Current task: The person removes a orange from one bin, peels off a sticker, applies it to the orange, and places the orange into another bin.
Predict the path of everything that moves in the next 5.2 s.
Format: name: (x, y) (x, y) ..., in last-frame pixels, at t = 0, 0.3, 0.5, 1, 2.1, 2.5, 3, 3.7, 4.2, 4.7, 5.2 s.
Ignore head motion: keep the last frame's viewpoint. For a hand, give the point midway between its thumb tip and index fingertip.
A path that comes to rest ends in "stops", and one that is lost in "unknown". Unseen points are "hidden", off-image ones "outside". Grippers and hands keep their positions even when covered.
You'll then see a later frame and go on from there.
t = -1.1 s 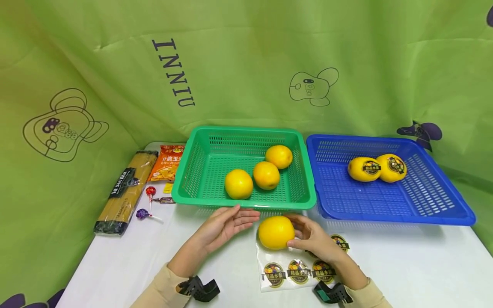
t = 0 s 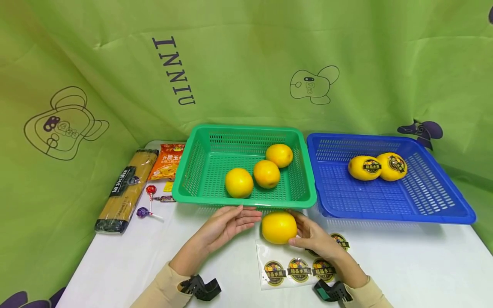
yellow orange: (279, 228) (279, 228) (280, 226) (280, 226) (280, 226) (280, 226) (280, 226) (280, 226) (284, 229) (295, 235) (357, 148)
round black and gold sticker: (316, 246) (316, 246) (316, 246) (316, 246) (319, 254) (293, 242) (282, 224) (282, 226) (285, 226) (298, 236) (363, 143)
left hand: (249, 209) (255, 218) (276, 245) (314, 261) (312, 259) (283, 248) (275, 226) (282, 227) (282, 230) (295, 235) (353, 148)
right hand: (288, 226) (290, 227) (302, 230) (318, 244) (327, 253) (304, 240) (293, 223) (287, 226) (332, 230) (375, 215) (373, 215)

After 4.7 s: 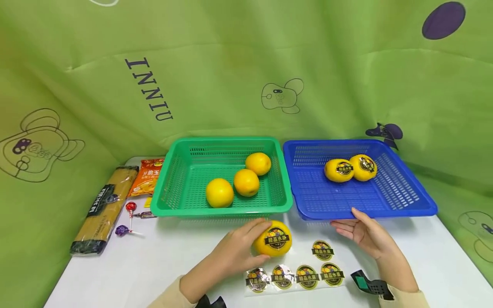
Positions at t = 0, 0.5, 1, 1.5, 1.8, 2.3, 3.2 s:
yellow orange: (273, 239) (325, 151) (319, 158) (318, 165) (319, 167) (318, 169) (314, 171)
round black and gold sticker: (277, 239) (331, 146) (323, 153) (321, 161) (322, 163) (321, 164) (316, 169)
left hand: (273, 238) (323, 151) (318, 155) (315, 163) stops

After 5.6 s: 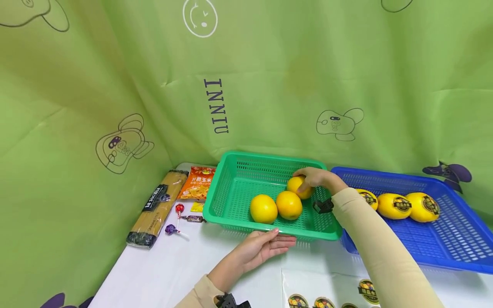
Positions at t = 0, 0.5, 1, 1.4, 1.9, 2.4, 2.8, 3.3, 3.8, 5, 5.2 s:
yellow orange: (300, 187) (305, 179) (350, 256) (314, 257) (312, 251) stops
round black and gold sticker: (369, 292) (369, 292) (369, 292) (369, 292) (369, 292) (369, 292) (369, 292) (369, 292) (367, 286) (323, 268) (307, 254)
left hand: (285, 235) (285, 234) (285, 230) (284, 231) (285, 231) (285, 232) (310, 266) (370, 285) (361, 284) (321, 264) (304, 252)
right hand: (295, 184) (305, 177) (353, 254) (320, 256) (319, 249) (320, 250) (340, 259) (372, 278) (372, 283) (336, 268) (319, 256)

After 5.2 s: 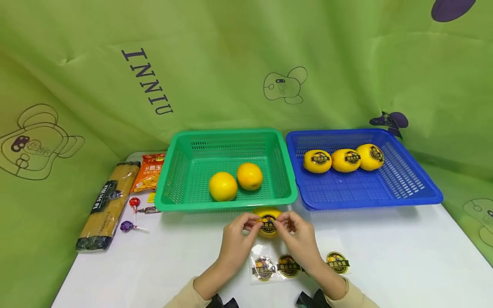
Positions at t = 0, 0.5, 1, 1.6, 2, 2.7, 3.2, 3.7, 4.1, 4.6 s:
yellow orange: (267, 222) (268, 222) (269, 221) (270, 224) (273, 230) (391, 151) (381, 165) (382, 180) (384, 184) hidden
round black and gold sticker: (268, 225) (269, 219) (269, 220) (270, 223) (275, 231) (398, 147) (387, 159) (389, 175) (389, 178) hidden
left hand: (263, 225) (268, 219) (269, 221) (270, 226) (276, 232) (390, 148) (383, 160) (383, 182) (386, 179) unknown
right hand: (277, 226) (272, 219) (273, 221) (306, 223) (354, 206) stops

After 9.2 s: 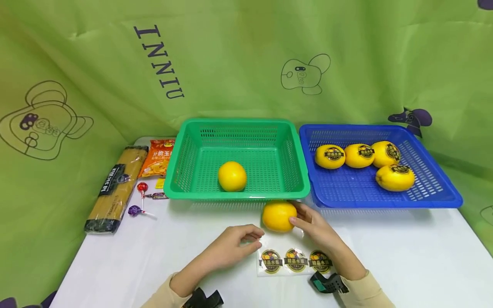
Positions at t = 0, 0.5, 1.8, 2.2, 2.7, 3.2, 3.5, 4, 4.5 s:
left hand: (263, 241) (268, 256) stops
right hand: (290, 211) (289, 213) (285, 218) stops

